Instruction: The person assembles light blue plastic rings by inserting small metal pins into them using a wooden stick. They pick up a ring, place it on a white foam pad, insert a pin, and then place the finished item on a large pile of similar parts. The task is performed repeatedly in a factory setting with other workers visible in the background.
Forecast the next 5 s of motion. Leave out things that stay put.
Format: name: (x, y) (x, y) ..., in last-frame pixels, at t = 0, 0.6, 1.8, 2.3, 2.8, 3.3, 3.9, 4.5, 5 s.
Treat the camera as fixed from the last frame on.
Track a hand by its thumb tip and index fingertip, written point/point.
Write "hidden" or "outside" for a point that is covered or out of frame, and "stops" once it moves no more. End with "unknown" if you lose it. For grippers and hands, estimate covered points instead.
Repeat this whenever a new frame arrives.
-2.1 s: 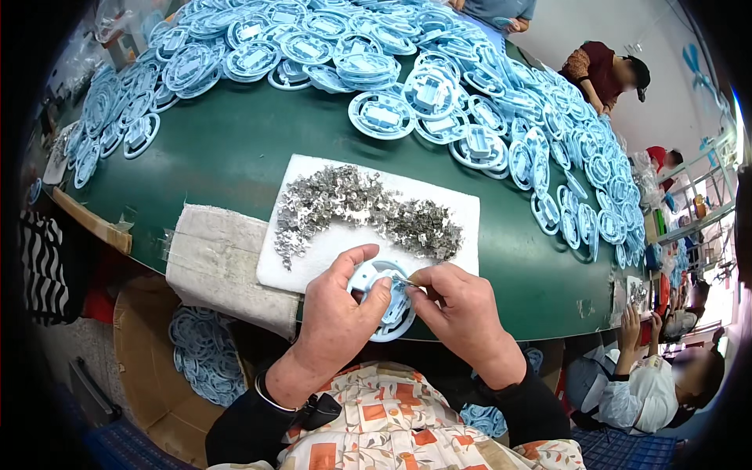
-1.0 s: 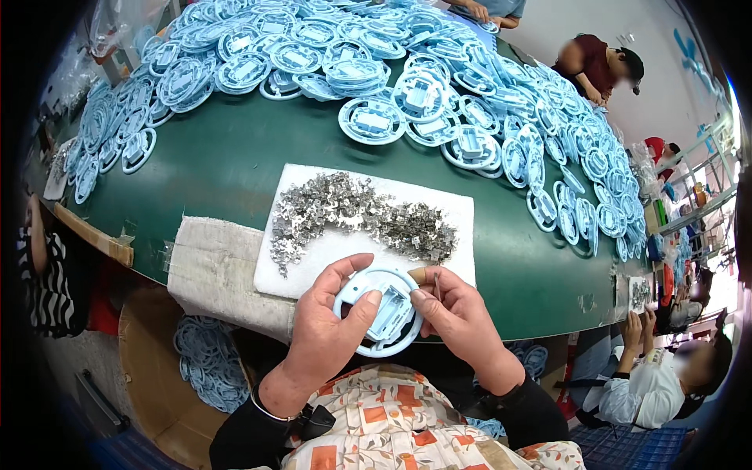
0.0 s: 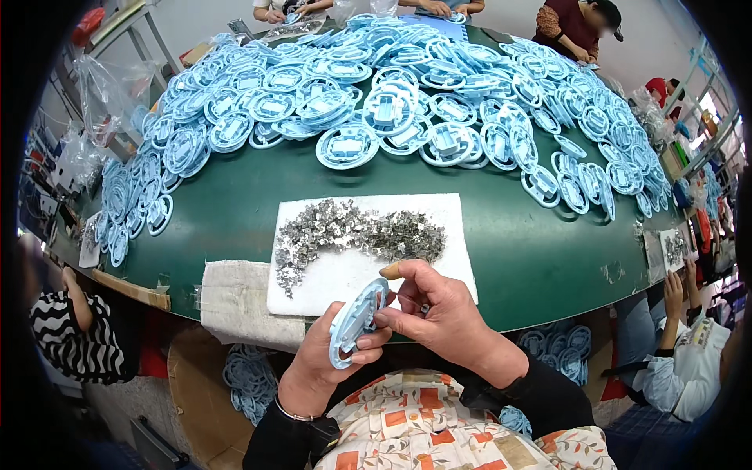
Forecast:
light blue plastic ring: (358, 323) (348, 370) (363, 326) (367, 323) (367, 320) (368, 322) (369, 326) (378, 330) (356, 328)
thin metal stick tool: (405, 297) (335, 284) (365, 303) (365, 321) (381, 307) hidden hidden (395, 290) (402, 279)
left hand: (345, 300)/(384, 301) (329, 356)/(343, 323) (348, 299)/(354, 276) (344, 296)/(356, 283) (340, 294)/(355, 281) (341, 294)/(355, 283) (341, 296)/(356, 285) (347, 303)/(368, 284) (348, 311)/(377, 286)
right hand: (382, 311)/(385, 282) (337, 297)/(332, 284) (373, 307)/(380, 300) (385, 327)/(362, 299) (382, 322)/(367, 290) (404, 313)/(380, 299) (401, 312)/(374, 301) (395, 301)/(392, 301) (402, 298)/(394, 299)

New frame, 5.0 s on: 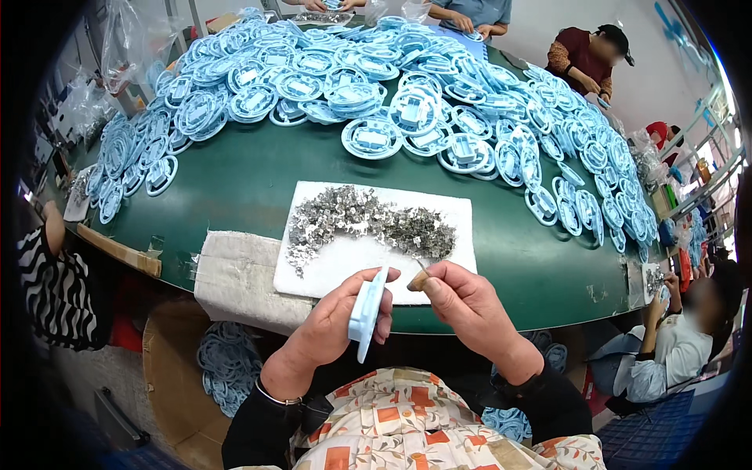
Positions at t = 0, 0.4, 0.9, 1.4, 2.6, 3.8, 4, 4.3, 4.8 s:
light blue plastic ring: (369, 313) (369, 313) (267, 333) (177, 372) hidden hidden hidden hidden hidden
light blue plastic ring: hidden hidden hidden hidden hidden (449, 292) (420, 309) (389, 327) (387, 334)
thin metal stick tool: (423, 268) (404, 273) (447, 270) (475, 268) (455, 298) (503, 262) (462, 280) (424, 255) (358, 235)
left hand: (366, 294)/(392, 273) (377, 315)/(399, 289) (242, 299)/(311, 290) (155, 360)/(183, 336) (224, 214)/(226, 200) (439, 287)/(448, 276) (402, 286)/(417, 280) (381, 301)/(395, 303) (376, 303)/(391, 310)
right hand: (423, 285)/(412, 286) (391, 301)/(401, 293) (449, 283)/(439, 286) (473, 282)/(462, 281) (450, 304)/(443, 301) (483, 276)/(474, 267) (452, 295)/(445, 290) (417, 262)/(417, 250) (370, 245)/(370, 236)

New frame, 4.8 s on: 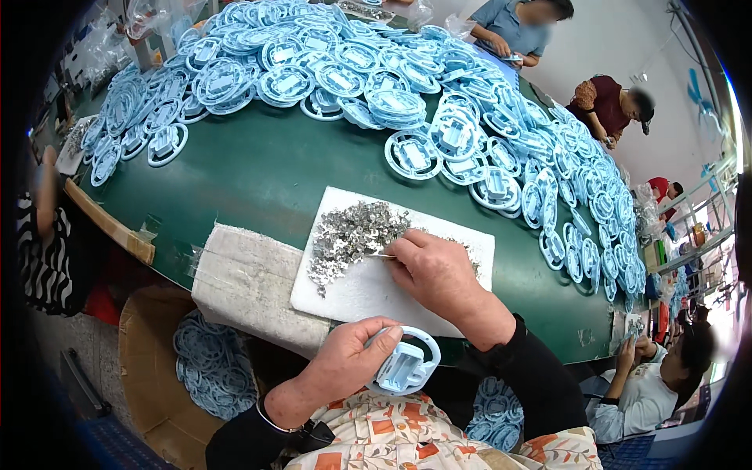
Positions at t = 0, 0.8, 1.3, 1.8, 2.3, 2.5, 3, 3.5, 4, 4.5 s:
light blue plastic ring: (402, 362) (402, 364) (401, 363) (401, 355) (405, 344) (401, 338) (399, 337) (400, 336) (397, 337) (416, 346)
thin metal stick tool: (383, 256) (403, 264) (397, 256) (410, 266) (460, 292) (448, 316) (420, 322) (421, 306) (429, 306) (437, 306)
small metal pin: hidden hidden hidden hidden (438, 306) (431, 326) hidden hidden hidden hidden
left hand: (396, 331)/(406, 338) (401, 332)/(410, 334) (400, 332)/(408, 335) (392, 328)/(407, 326) (390, 320)/(404, 309) (390, 314)/(400, 305) (396, 309)/(403, 299) (399, 313)/(396, 299) (391, 310)/(394, 300) (399, 318)/(410, 305)
right hand: (394, 268)/(395, 259) (402, 273)/(404, 265) (402, 268)/(408, 264) (409, 274)/(411, 271) (447, 313)/(450, 314) (444, 331)/(447, 324) (433, 326)/(437, 320) (432, 323)/(431, 309) (439, 337)/(423, 317) (439, 320)/(429, 318)

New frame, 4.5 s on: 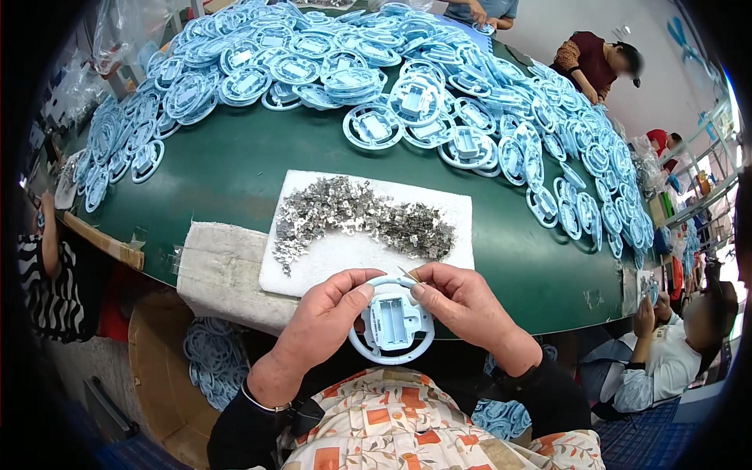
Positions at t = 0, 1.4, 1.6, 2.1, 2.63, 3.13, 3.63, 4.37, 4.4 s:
light blue plastic ring: (391, 320) (401, 333) (389, 336) (378, 326) (390, 327) (386, 310) stops
thin metal stick tool: (409, 275) hidden hidden (416, 257) (433, 271) (433, 293) (413, 296) (417, 286) (419, 283)
left hand: (368, 291)/(382, 277) (373, 318)/(378, 287) (379, 310)/(388, 302) (374, 288)/(381, 284) (403, 291)/(400, 293) (369, 279)/(380, 264) stops
right hand: (411, 290)/(403, 289) (431, 338)/(425, 337) (427, 316)/(425, 306) (416, 269)/(419, 258) (420, 286)/(421, 279) (429, 296)/(432, 295) (411, 302)/(418, 298) (417, 300)/(425, 292) (418, 298)/(428, 291)

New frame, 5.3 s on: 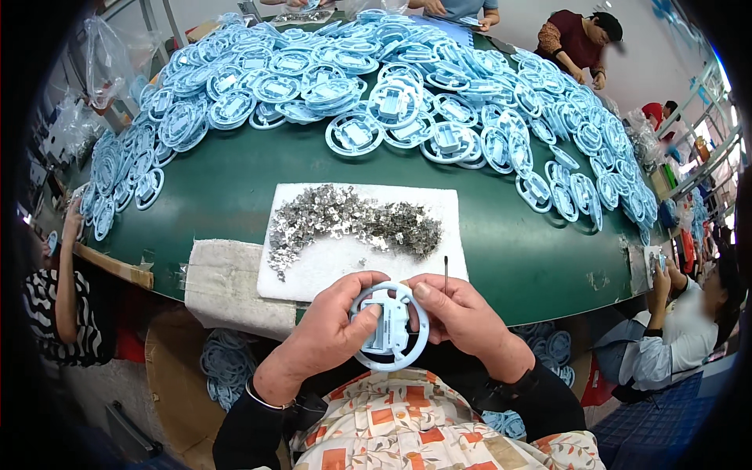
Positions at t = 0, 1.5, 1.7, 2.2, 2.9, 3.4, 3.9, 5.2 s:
light blue plastic ring: (389, 325) (353, 360) (360, 351) (374, 318) (376, 318) (377, 317) (382, 316) (392, 322)
thin metal stick tool: (445, 273) (312, 275) (337, 293) (402, 252) (363, 302) (370, 307) hidden (394, 275)
left hand: (373, 307)/(384, 279) (304, 318)/(322, 312) (317, 298)/(337, 304) (351, 285)/(360, 281) (349, 279)/(359, 270) (349, 276)/(358, 270) (350, 275)/(359, 270) (353, 306)/(371, 280)
right hand: (411, 292)/(397, 296) (319, 287)/(315, 278) (340, 300)/(332, 287) (384, 277)/(391, 278) (372, 300)/(375, 291) (387, 312)/(370, 290) (404, 307)/(381, 289) (398, 289)/(400, 305)

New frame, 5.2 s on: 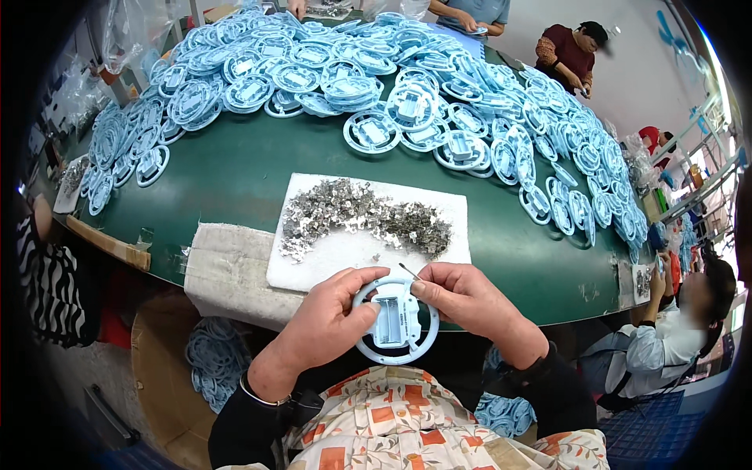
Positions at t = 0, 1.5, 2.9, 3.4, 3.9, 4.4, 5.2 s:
light blue plastic ring: (395, 320) (208, 378) hidden hidden hidden hidden hidden
light blue plastic ring: (371, 132) (371, 132) (399, 246) (401, 276) (377, 329) (372, 342) (369, 338)
thin metal stick tool: (409, 271) (450, 291) (476, 262) (456, 268) (436, 274) (326, 224) (326, 247)
left hand: (367, 300)/(384, 276) (163, 351)/(164, 345) (364, 221)/(371, 213) (366, 256)/(376, 243) (359, 301)/(375, 295) (364, 317)/(375, 316) (360, 311)/(373, 312)
right hand: (413, 286)/(411, 302) (447, 298)/(444, 300) (460, 270)/(453, 260) (442, 279)/(429, 280) (432, 281)/(427, 273) (339, 241)/(333, 224) (341, 251)/(339, 242)

